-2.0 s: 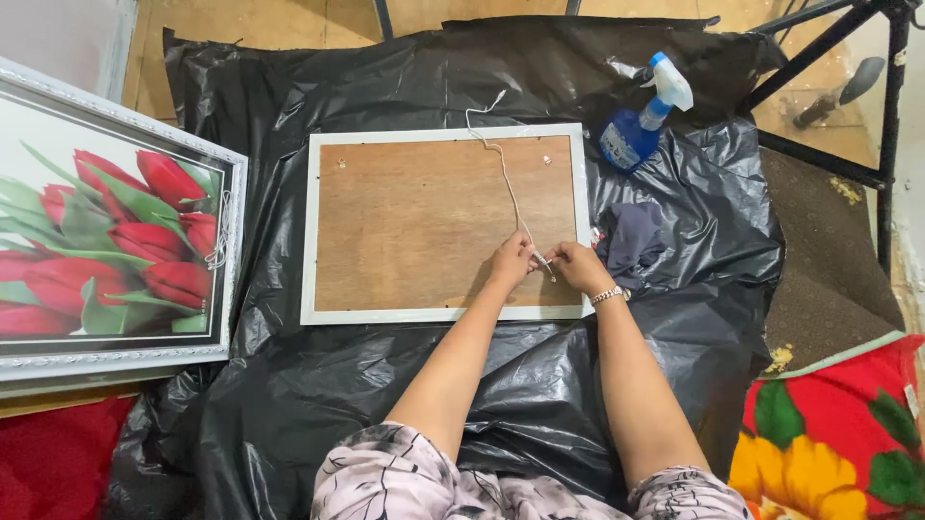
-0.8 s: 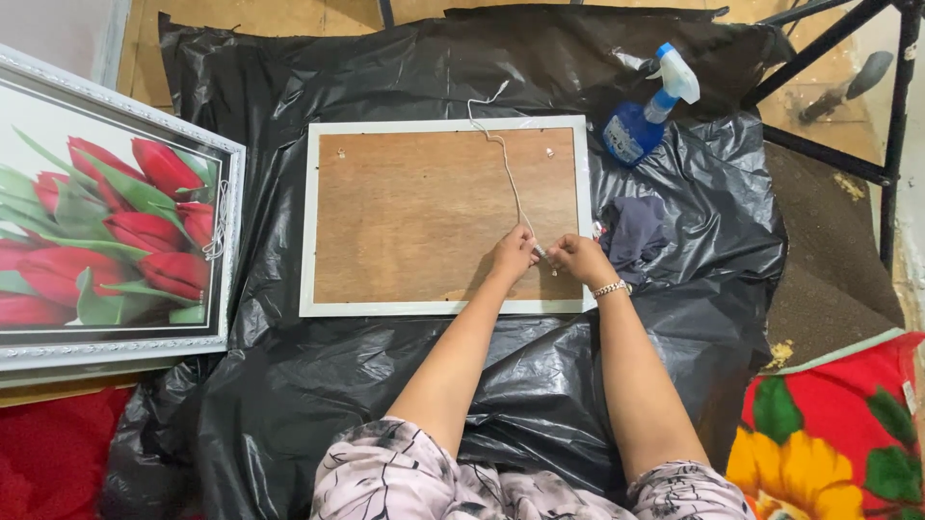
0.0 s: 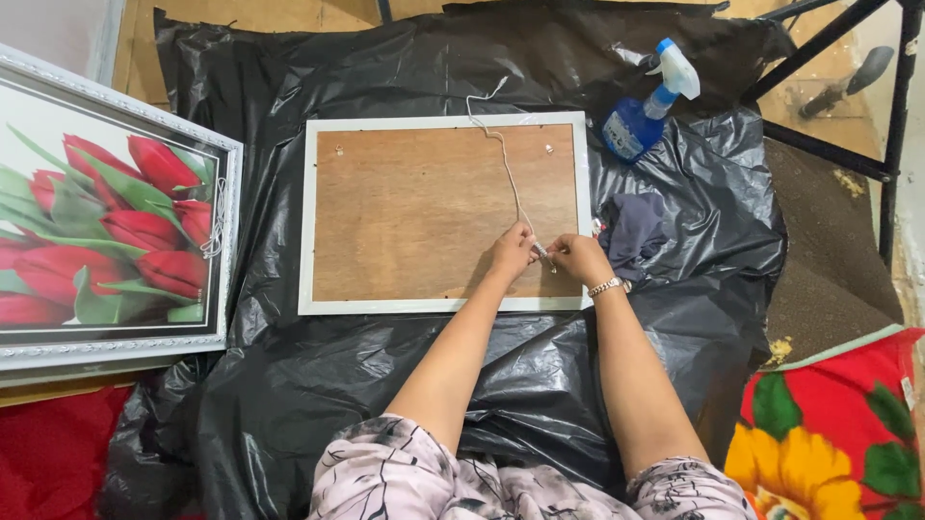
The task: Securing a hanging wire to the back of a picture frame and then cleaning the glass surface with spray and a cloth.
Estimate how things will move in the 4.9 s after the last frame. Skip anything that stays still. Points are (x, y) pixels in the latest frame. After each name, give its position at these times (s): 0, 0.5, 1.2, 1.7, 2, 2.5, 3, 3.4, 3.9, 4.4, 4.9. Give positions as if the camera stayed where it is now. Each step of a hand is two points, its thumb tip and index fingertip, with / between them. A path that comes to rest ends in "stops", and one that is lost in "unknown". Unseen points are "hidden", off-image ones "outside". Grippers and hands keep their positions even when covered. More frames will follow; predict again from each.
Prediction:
left hand: (535, 237)/(535, 238) (537, 237)/(537, 237) (536, 237)/(536, 238) (535, 237)/(536, 237) (536, 237)/(537, 237) (535, 238)/(535, 238) (547, 254)/(548, 250) (553, 259)/(544, 254) (553, 260)/(546, 257) (550, 260)/(544, 258) (547, 255)/(544, 254)

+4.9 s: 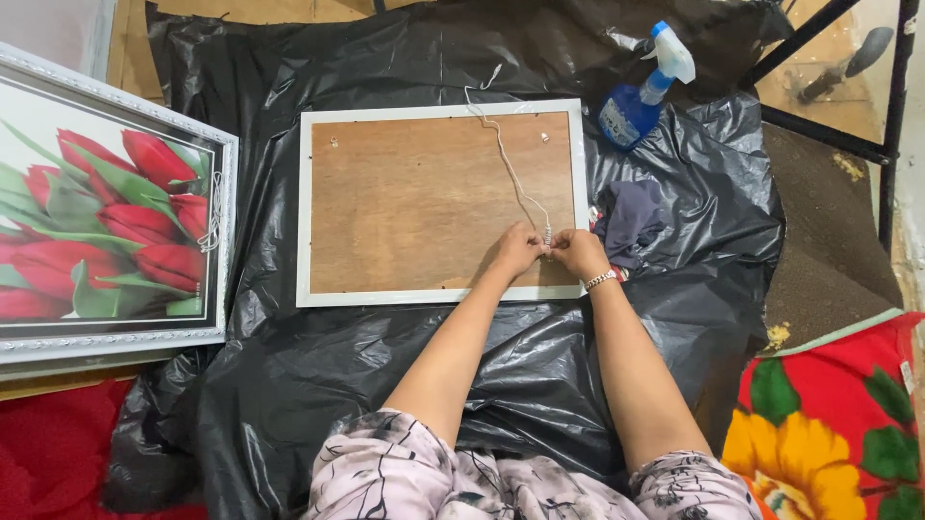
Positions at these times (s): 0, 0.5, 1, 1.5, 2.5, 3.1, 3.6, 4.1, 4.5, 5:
white hanging cord: (506, 163) (504, 166) (503, 165) (502, 165) (505, 164) (501, 166) (493, 165) (492, 166) (487, 184) (487, 184)
left hand: (546, 247)/(543, 246) (544, 248)/(539, 247) (540, 249)/(536, 247) (546, 249)/(538, 250) (538, 238)/(536, 240) (544, 220)/(543, 223) (529, 212)/(528, 216) (522, 206)/(521, 209) (468, 236)/(464, 233) (359, 280)/(359, 282)
right hand: (549, 253)/(549, 247) (549, 245)/(551, 247) (548, 247)/(550, 253) (550, 244)/(555, 249) (532, 246)/(532, 232) (536, 228)/(531, 235) (530, 237)/(529, 242) (530, 249)/(527, 248) (602, 214)/(590, 217) (715, 233)/(708, 231)

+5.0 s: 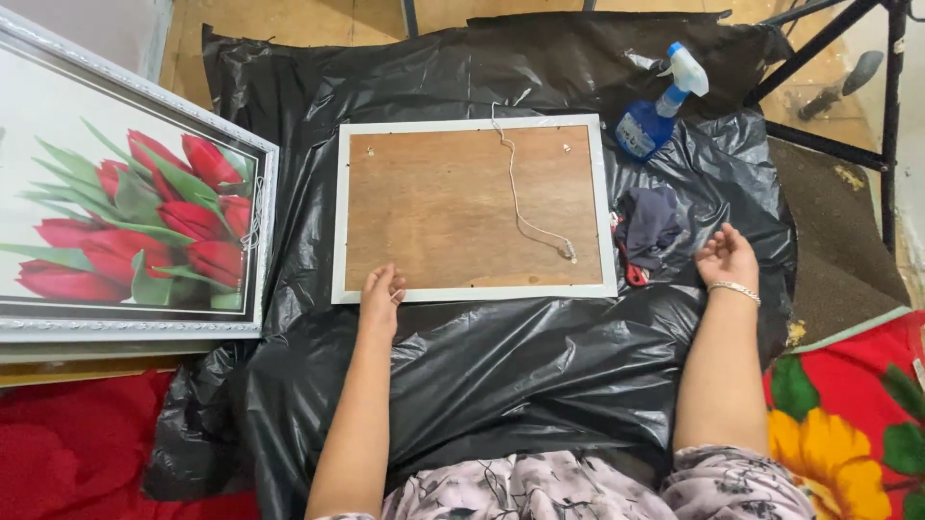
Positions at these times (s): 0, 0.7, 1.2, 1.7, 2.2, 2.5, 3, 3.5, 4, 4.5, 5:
white hanging cord: (512, 182) (512, 182) (495, 197) (486, 228) (483, 262) (469, 227) (461, 230) (467, 232) (472, 227) stops
left hand: (391, 264)/(390, 268) (451, 207)/(449, 204) (515, 212)/(512, 222) (439, 109)/(454, 115) (528, 161)/(531, 174) (545, 175)/(551, 185) (530, 168)/(532, 168) (536, 162)/(536, 162) (548, 154)/(550, 150) stops
right hand: (729, 224)/(722, 222) (621, 185)/(619, 183) (513, 243)/(516, 241) (518, 296)/(524, 294) (529, 166)/(525, 165) (544, 169)/(542, 169) (565, 163)/(564, 159) (559, 155)/(563, 154) stops

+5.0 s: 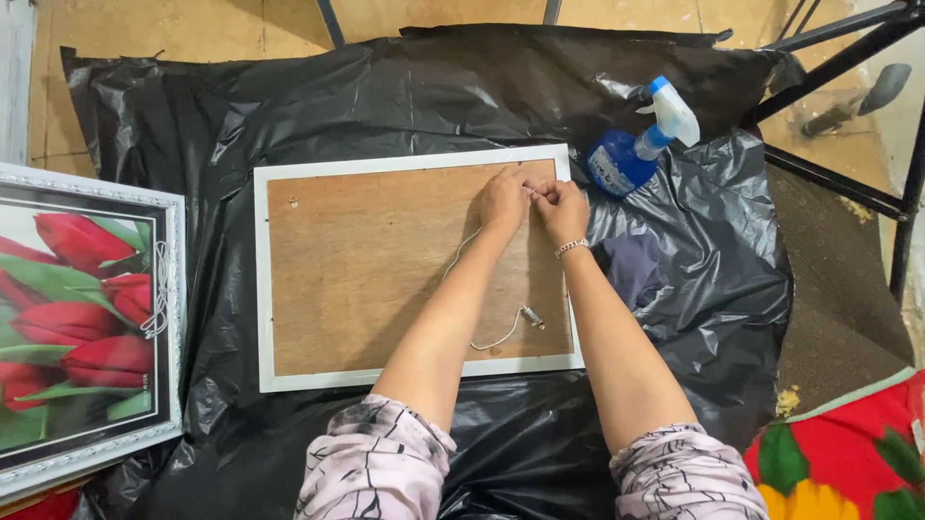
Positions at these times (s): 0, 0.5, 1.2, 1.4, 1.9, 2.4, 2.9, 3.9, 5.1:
white picture frame with wooden backing: (418, 267) (418, 267) (418, 267) (418, 267) (418, 267) (418, 267) (418, 267) (431, 269) (410, 287)
white hanging cord: (445, 274) (449, 273) (467, 335) (478, 358) (516, 448) (529, 406) (527, 348) (477, 403) (477, 403)
left hand: (529, 190)/(533, 189) (532, 192)/(531, 183) (485, 241)/(475, 235) (499, 264)/(482, 259) (521, 259)/(526, 261) (550, 310)/(546, 299) (494, 328)/(494, 320) (456, 367)/(454, 369) (389, 360)/(405, 365)
right hand: (533, 197)/(539, 194) (540, 196)/(545, 199) (541, 257)/(544, 255) (520, 302)/(525, 296) (511, 368)/(514, 366) (555, 266)/(560, 264) (559, 263)/(564, 261) (574, 292)/(601, 282) (561, 304)/(572, 304)

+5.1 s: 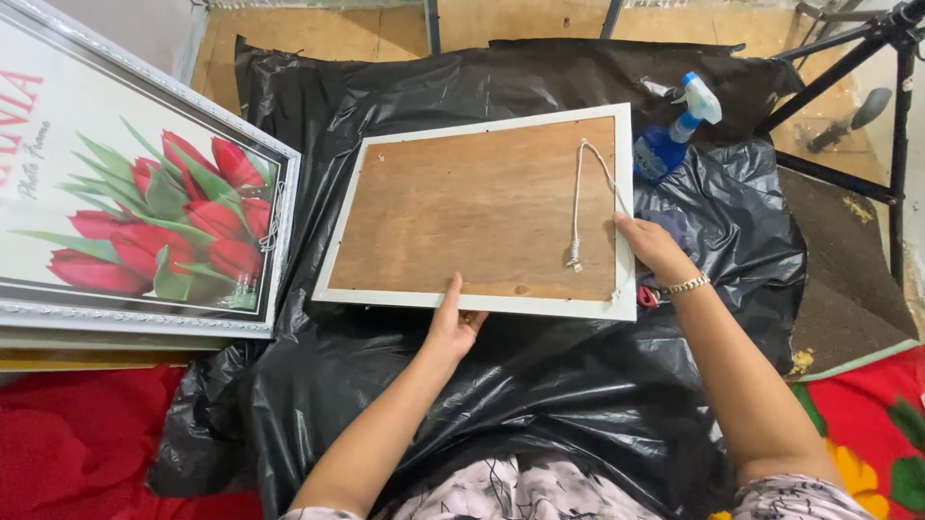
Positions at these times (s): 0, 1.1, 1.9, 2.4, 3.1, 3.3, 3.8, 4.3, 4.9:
white picture frame with wooden backing: (481, 211) (465, 245) (453, 215) (449, 261) (492, 239) (500, 234) (506, 229) (513, 218) (514, 227)
left hand: (457, 271)/(465, 286) (443, 290)/(445, 304) (353, 189)/(340, 199) (405, 164)/(392, 165) (493, 146)/(485, 146) (502, 143)/(497, 144) (507, 152)/(504, 143) (546, 210)/(543, 182) (484, 307)/(485, 292)
right hand: (607, 212)/(612, 230) (517, 166)/(535, 151) (555, 221)/(566, 221) (529, 309)/(515, 353) (507, 321)/(487, 350) (504, 310)/(483, 338) (493, 292)/(470, 319) (485, 287)/(461, 314) (470, 309)/(457, 314)

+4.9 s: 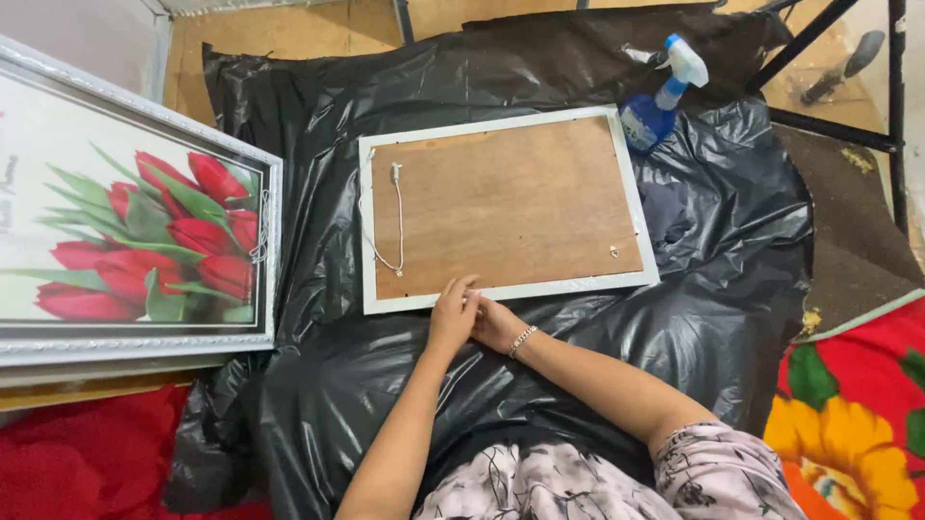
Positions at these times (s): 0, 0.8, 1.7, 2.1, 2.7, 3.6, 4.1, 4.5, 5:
white hanging cord: (397, 266) (402, 262) (412, 263) (421, 227) (417, 250) (413, 229) (410, 238) stops
left hand: (479, 290)/(479, 275) (386, 237)/(389, 231) (384, 264)/(382, 263) (379, 266)/(378, 262) (407, 259)/(398, 249) (401, 261)/(398, 262) (400, 252)/(398, 255) (401, 244)/(401, 248) (397, 243)/(399, 242)
right hand: (466, 293)/(454, 299) (498, 310)/(502, 305) (402, 247)/(402, 243) (396, 258)/(402, 250) (441, 178)/(440, 171) (409, 247)/(408, 241) (400, 237)/(407, 229) (403, 234)/(406, 227) (406, 240)/(407, 237)

